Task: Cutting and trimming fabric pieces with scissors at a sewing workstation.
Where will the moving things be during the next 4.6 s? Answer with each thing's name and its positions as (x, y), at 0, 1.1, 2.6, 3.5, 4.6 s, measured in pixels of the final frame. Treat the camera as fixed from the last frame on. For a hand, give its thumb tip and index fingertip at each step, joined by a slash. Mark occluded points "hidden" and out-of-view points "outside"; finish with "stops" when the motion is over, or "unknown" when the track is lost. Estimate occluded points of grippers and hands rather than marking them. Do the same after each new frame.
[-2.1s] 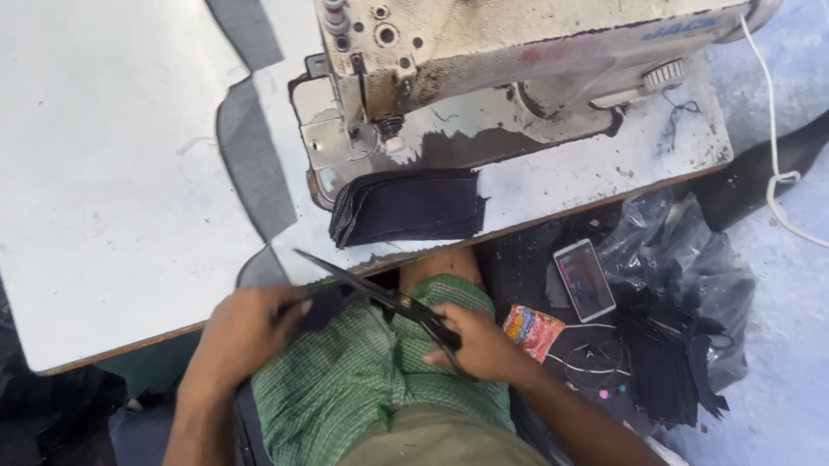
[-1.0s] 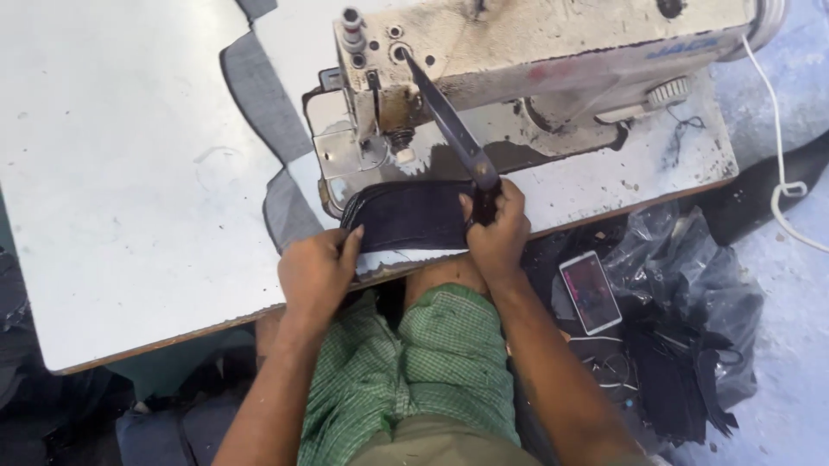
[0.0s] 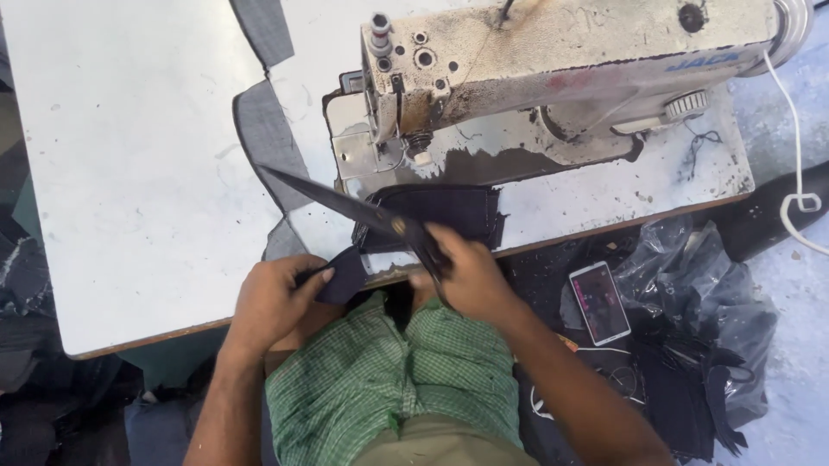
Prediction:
large black tailor scissors: (395, 225) (396, 259) (360, 194) (433, 319) (516, 174)
curved dark denim piece: (330, 274) (377, 295) (453, 211) (432, 219) hidden
curved dark denim piece: (269, 142) (346, 242) (328, 275) (337, 285) (440, 220)
curved dark denim piece: (266, 28) (323, 135) (286, 145) (286, 145) (327, 210)
curved dark denim piece: hidden (284, 24) (291, 40) (291, 40) (322, 98)
left hand: (329, 276)/(326, 268) (375, 332)/(376, 312) (326, 281)/(311, 282) (332, 283)/(331, 275) (397, 237)/(395, 229)
right hand: (409, 283)/(421, 228) (392, 328)/(398, 281) (406, 227)/(405, 188) (452, 372)/(444, 342) (492, 201)/(525, 186)

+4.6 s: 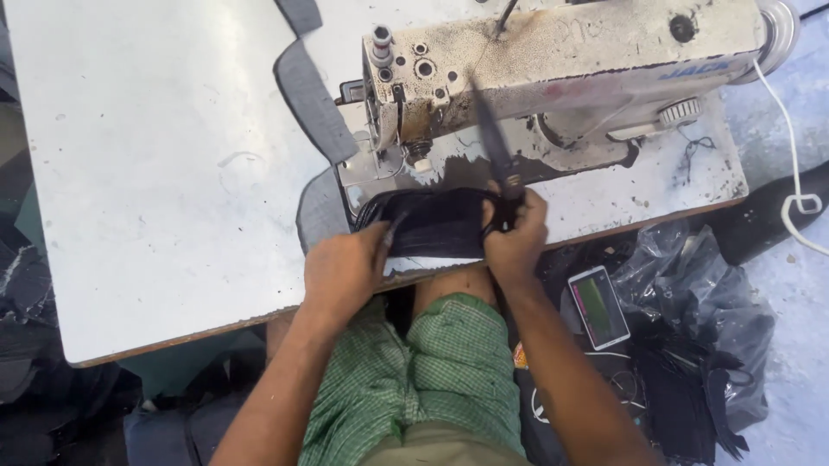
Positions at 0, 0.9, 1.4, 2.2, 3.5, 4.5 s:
large black tailor scissors: (508, 176) (346, 197) (353, 191) (431, 322) (485, 182) (355, 197)
curved dark denim piece: (434, 223) (449, 206) (448, 211) (427, 223) hidden hidden
curved dark denim piece: (321, 214) (309, 199) (328, 276) (338, 285) (426, 222) (454, 210)
curved dark denim piece: (315, 104) (285, 145) (285, 145) (285, 145) (312, 219) (335, 284)
curved dark denim piece: (298, 13) (322, 95) (333, 134) stops
left hand: (391, 240)/(389, 232) (356, 218)/(354, 227) (324, 283)/(313, 282) (333, 285)/(331, 279) (376, 234)/(357, 255) (325, 289)/(313, 287)
right hand: (485, 203)/(517, 187) (413, 225)/(386, 184) (387, 228)/(397, 187) (451, 378)/(439, 348) (482, 204)/(510, 185) (414, 228)/(402, 191)

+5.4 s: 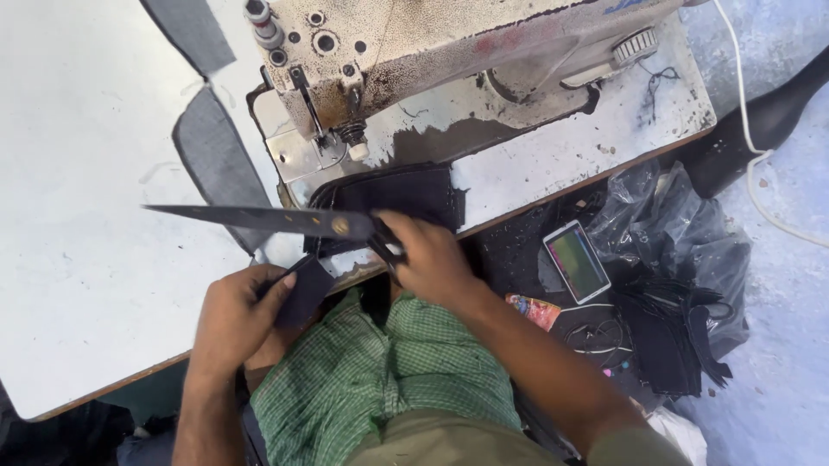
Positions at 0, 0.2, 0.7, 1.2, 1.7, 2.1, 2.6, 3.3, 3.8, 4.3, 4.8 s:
large black tailor scissors: (339, 225) (404, 282) (398, 307) (336, 279) (473, 187) (431, 178) (299, 195) (419, 308) (406, 308) (393, 307) (357, 240)
curved dark denim piece: (301, 291) (297, 293) (299, 293) (303, 299) (390, 250) (378, 213) (406, 195) (381, 209) stops
curved dark denim piece: (218, 162) (218, 162) (218, 162) (218, 162) (258, 263) (254, 225) (241, 234) (265, 302) (275, 306) (273, 310) (313, 314)
curved dark denim piece: (188, 32) (188, 32) (188, 32) (188, 32) (235, 127) (217, 159) (217, 159) (217, 159) (217, 159) (217, 159) (241, 158)
curved dark denim piece: hidden hidden hidden hidden (196, 27) hidden hidden (185, 40) (185, 40) (185, 40) (198, 41)
left hand: (291, 280)/(284, 277) (289, 281)/(287, 279) (291, 292)/(289, 288) (330, 348)/(326, 337) (319, 319)/(314, 308) (322, 230)/(312, 247) (311, 246)/(292, 260) (284, 295)/(281, 287) (287, 301)/(284, 294) (284, 311)/(281, 305) (289, 327)/(279, 307)
right hand: (377, 252)/(380, 212) (421, 345)/(412, 295) (427, 358)/(414, 322) (356, 339)/(353, 286) (449, 222)/(478, 192) (438, 195)/(449, 159) (371, 217)/(348, 181) (445, 367)/(431, 324) (429, 358)/(418, 318) (418, 360)/(408, 324) (355, 318)/(359, 262)

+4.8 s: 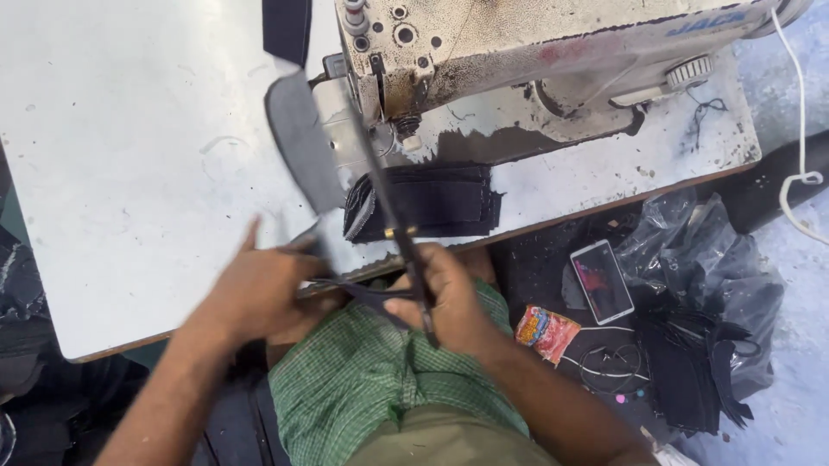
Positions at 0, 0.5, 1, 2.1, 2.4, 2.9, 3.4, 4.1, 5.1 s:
large black tailor scissors: (400, 233) (526, 147) (392, 204) (384, 198) (441, 316) (418, 292) (424, 239) (480, 161) (351, 170)
curved dark denim piece: (363, 295) (431, 209) (440, 192) (431, 198) (426, 207) (426, 207) (426, 207) hidden hidden
curved dark denim piece: (304, 142) (319, 226) (307, 215) (324, 272) (323, 275) (315, 293) (357, 299) (415, 202) (443, 194)
curved dark denim piece: (285, 28) (311, 112) (277, 152) (277, 152) (277, 152) (277, 152) (286, 187) (308, 205) (312, 261)
curved dark denim piece: hidden (260, 10) (250, 19) (250, 19) (250, 19) (250, 19) (267, 51) (282, 103) (282, 103)
curved dark denim piece: hidden hidden hidden hidden hidden hidden hidden (263, 14) (252, 35)
left hand: (328, 308)/(320, 288) (377, 251)/(370, 252) (365, 209)/(354, 219) (314, 271)/(313, 264) (312, 275)/(312, 266) (308, 298)/(308, 295) (319, 306)/(314, 298) (361, 208)/(345, 236) (322, 266)/(309, 260)
right hand: (391, 308)/(399, 254) (493, 185)/(526, 164) (436, 228)/(425, 187) (407, 237)/(421, 191) (472, 384)/(459, 344) (438, 354)/(436, 312) (410, 314)/(424, 262) (470, 180)/(502, 157) (377, 210)/(389, 168)

